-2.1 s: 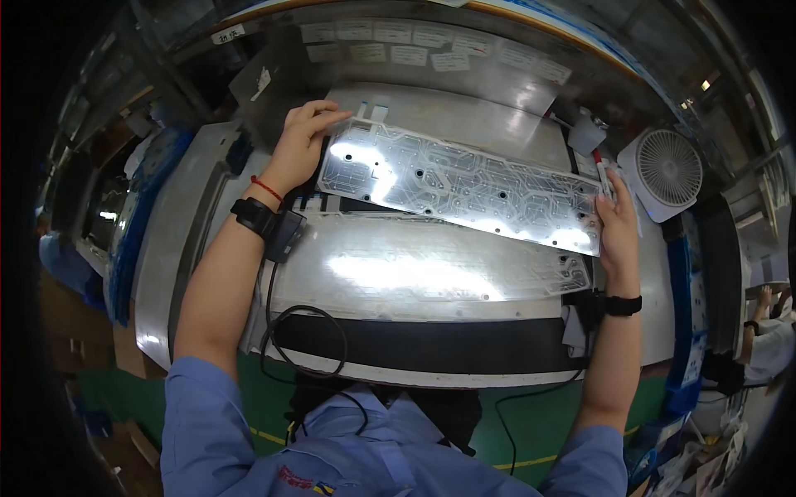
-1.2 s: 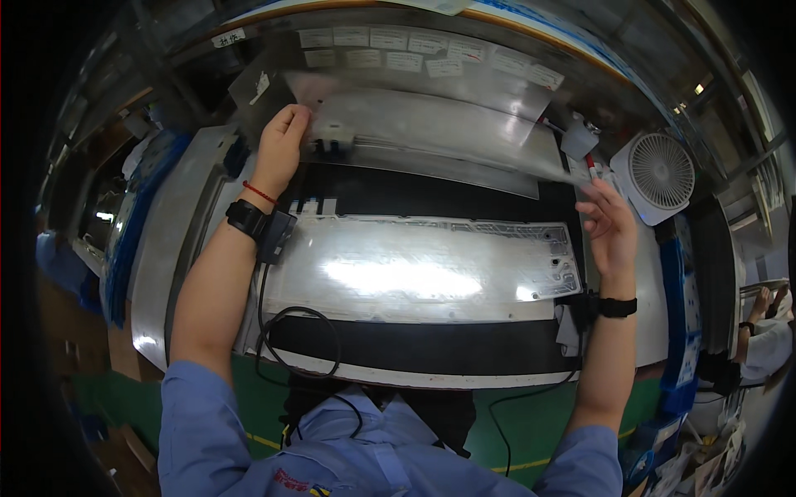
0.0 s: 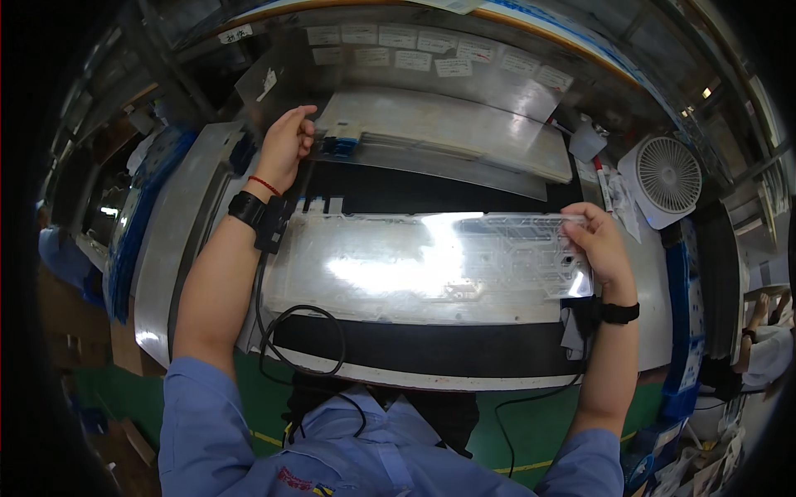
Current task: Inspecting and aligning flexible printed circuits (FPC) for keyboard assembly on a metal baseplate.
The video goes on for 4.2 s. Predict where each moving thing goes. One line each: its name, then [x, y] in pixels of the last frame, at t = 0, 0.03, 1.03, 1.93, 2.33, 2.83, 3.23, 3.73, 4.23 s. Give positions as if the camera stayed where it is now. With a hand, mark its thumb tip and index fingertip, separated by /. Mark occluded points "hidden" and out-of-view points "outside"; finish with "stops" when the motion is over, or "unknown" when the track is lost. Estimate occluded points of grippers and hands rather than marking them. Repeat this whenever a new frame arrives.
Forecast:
transparent keyboard circuit sheet: [445, 257] [445, 254] [458, 204] [461, 156] [450, 123] stops
transparent keyboard circuit sheet: hidden hidden [420, 273] [420, 273] [420, 273] [420, 273] [426, 266] [450, 224] [461, 188]
left hand: [302, 110]/[315, 109] [301, 110]/[315, 110] [338, 148]/[352, 139] [326, 118]/[334, 126] [310, 111]/[322, 113] [309, 113]/[320, 109] [307, 114]/[321, 111] [304, 114]/[317, 111] [337, 137]/[345, 117]
right hand: [568, 224]/[565, 212] [570, 222]/[568, 211] [595, 208]/[592, 193] [592, 200]/[586, 208] [599, 197]/[587, 192] [557, 227]/[555, 222] [555, 245]/[550, 229] [591, 202]/[583, 198] [597, 201]/[589, 198]

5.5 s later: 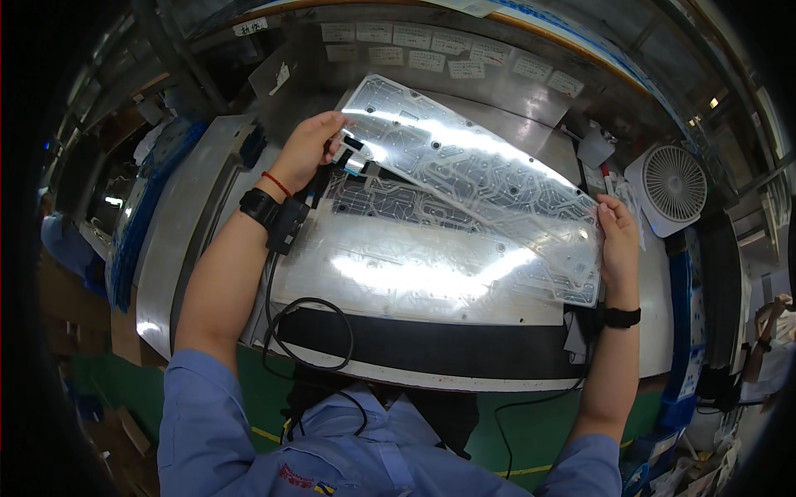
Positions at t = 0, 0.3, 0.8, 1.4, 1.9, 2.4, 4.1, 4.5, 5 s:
transparent keyboard circuit sheet: [473, 162] [471, 142] [463, 125] [463, 125] [463, 125] [463, 125] hidden hidden hidden
transparent keyboard circuit sheet: [458, 234] [458, 234] [457, 232] [462, 199] [464, 196] [466, 194] [463, 129] stops
transparent keyboard circuit sheet: hidden hidden hidden [425, 271] [425, 271] [425, 271] [425, 271] [432, 269] [454, 230]
left hand: [340, 118]/[355, 125] [327, 111]/[343, 115] [321, 109]/[333, 109] [343, 132]/[357, 115] [346, 132]/[357, 119] [348, 127]/[358, 118] [323, 110]/[333, 108] stops
right hand: [603, 205]/[596, 197] [610, 202]/[601, 192] [573, 230]/[570, 222] [587, 218]/[584, 211] [615, 202]/[604, 194] [650, 206]/[612, 191] [564, 230]/[562, 225] [564, 237]/[559, 223] [577, 224]/[575, 212]

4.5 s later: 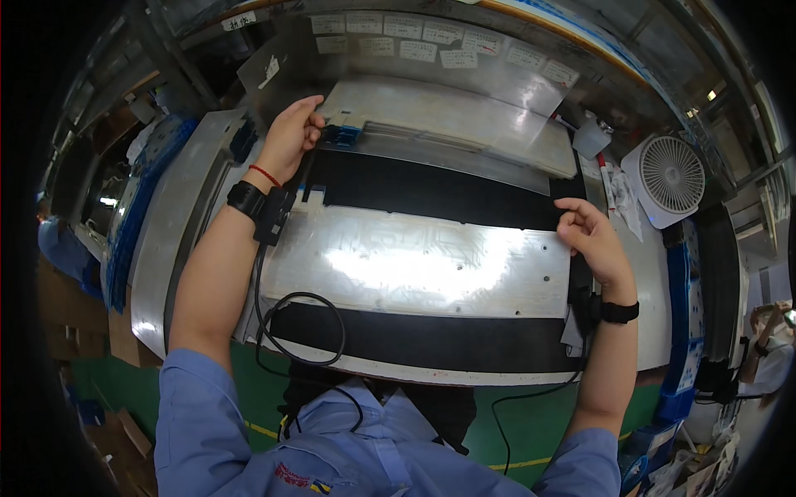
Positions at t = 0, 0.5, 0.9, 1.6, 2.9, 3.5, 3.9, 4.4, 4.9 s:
transparent keyboard circuit sheet: [425, 261] [447, 221] [450, 217] [459, 171] [455, 149] [458, 147] [466, 139] [452, 219] [466, 200]
left hand: [312, 104]/[324, 100] [309, 103]/[324, 102] [311, 104]/[325, 103] [337, 113]/[345, 125] [316, 98]/[328, 107] [311, 96]/[323, 101] [297, 91]/[311, 94] [293, 88]/[324, 101] [303, 93]/[321, 103]
right hand: [560, 228]/[555, 214] [573, 214]/[571, 203] [590, 204]/[586, 197] [607, 193]/[598, 191] [602, 194]/[593, 197] [603, 194]/[593, 198] [608, 193]/[598, 196] [600, 197]/[595, 194] [604, 199]/[607, 186]

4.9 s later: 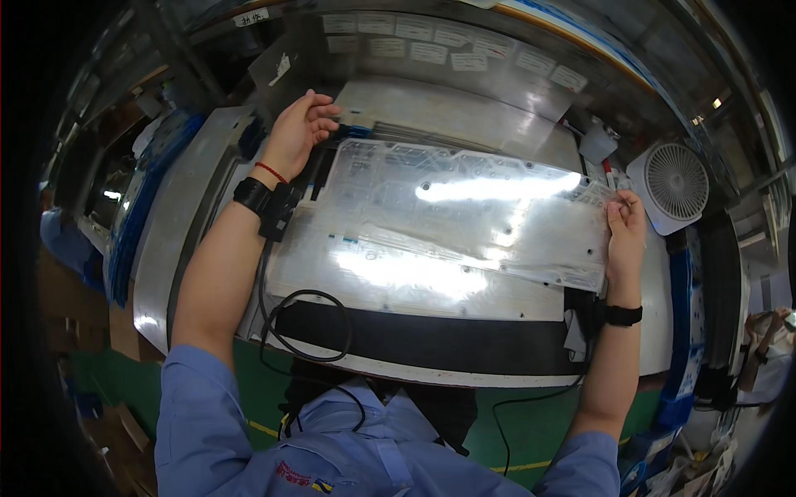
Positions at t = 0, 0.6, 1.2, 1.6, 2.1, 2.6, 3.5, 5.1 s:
transparent keyboard circuit sheet: [473, 203] [446, 223] [443, 204] [458, 159] [470, 154] [470, 129] [470, 112] [470, 112]
transparent keyboard circuit sheet: hidden hidden hidden [440, 228] [440, 228] [451, 224] [451, 227] [445, 189]
left hand: [312, 91]/[330, 102] [313, 94]/[330, 104] [309, 93]/[325, 102] [335, 104]/[351, 121] [342, 112]/[349, 127] [326, 101]/[340, 109] [366, 144]/[373, 135] [313, 112]/[332, 132]
right hand: [609, 204]/[612, 192] [572, 229]/[570, 214] [579, 224]/[576, 215] [591, 210]/[587, 204] [592, 207]/[586, 200] [592, 204]/[594, 189] [572, 235]/[567, 228] [573, 212]/[568, 211]

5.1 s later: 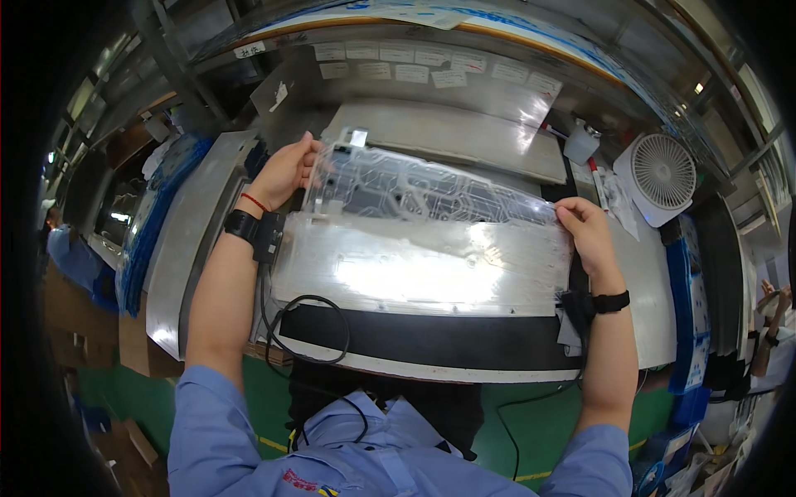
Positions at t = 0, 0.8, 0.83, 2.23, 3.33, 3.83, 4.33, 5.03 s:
transparent keyboard circuit sheet: [435, 199] [438, 174] [439, 174] [447, 162] [432, 123] stops
transparent keyboard circuit sheet: [425, 262] [425, 262] [425, 262] [425, 262] [425, 262] [428, 265] [432, 252] [444, 197]
left hand: [311, 135]/[329, 152] [315, 139]/[324, 146] [316, 139]/[323, 146] [323, 145]/[326, 150] [307, 134]/[317, 131] [310, 133]/[318, 131] [314, 136]/[326, 137] [326, 139]/[341, 154]
right hand: [558, 211]/[554, 210] [582, 194]/[573, 200] [582, 193]/[574, 200] [583, 200]/[578, 197] [555, 222]/[553, 214] [545, 241]/[541, 228] [564, 215]/[560, 210] [583, 199]/[577, 201]

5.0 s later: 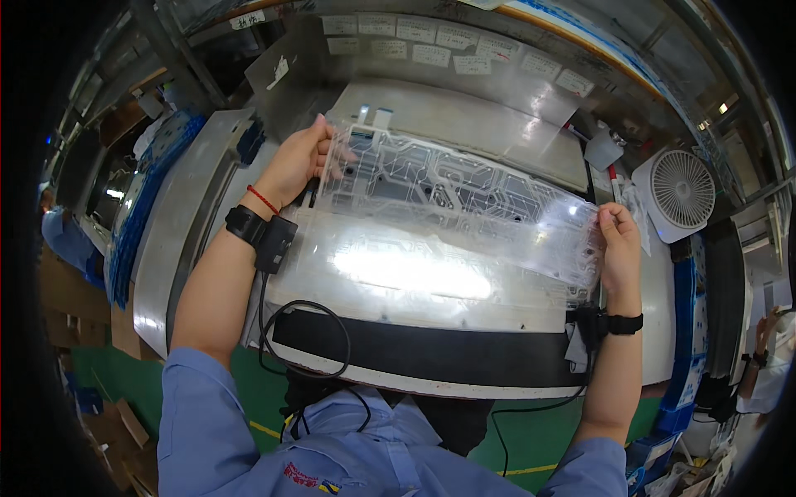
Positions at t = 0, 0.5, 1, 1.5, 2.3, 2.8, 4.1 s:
transparent keyboard circuit sheet: [460, 196] [459, 177] [462, 174] [460, 168] [473, 174] [484, 157] [464, 127]
left hand: [330, 122]/[347, 139] [326, 122]/[338, 130] [322, 120]/[335, 128] [292, 103]/[314, 112] [316, 113]/[333, 128] [332, 127]/[343, 135] [314, 119]/[330, 119]
right hand: [604, 211]/[598, 211] [609, 208]/[599, 206] [611, 207]/[600, 208] [616, 205]/[600, 208] [611, 212]/[606, 207] [616, 209]/[609, 203] [566, 256]/[574, 245]

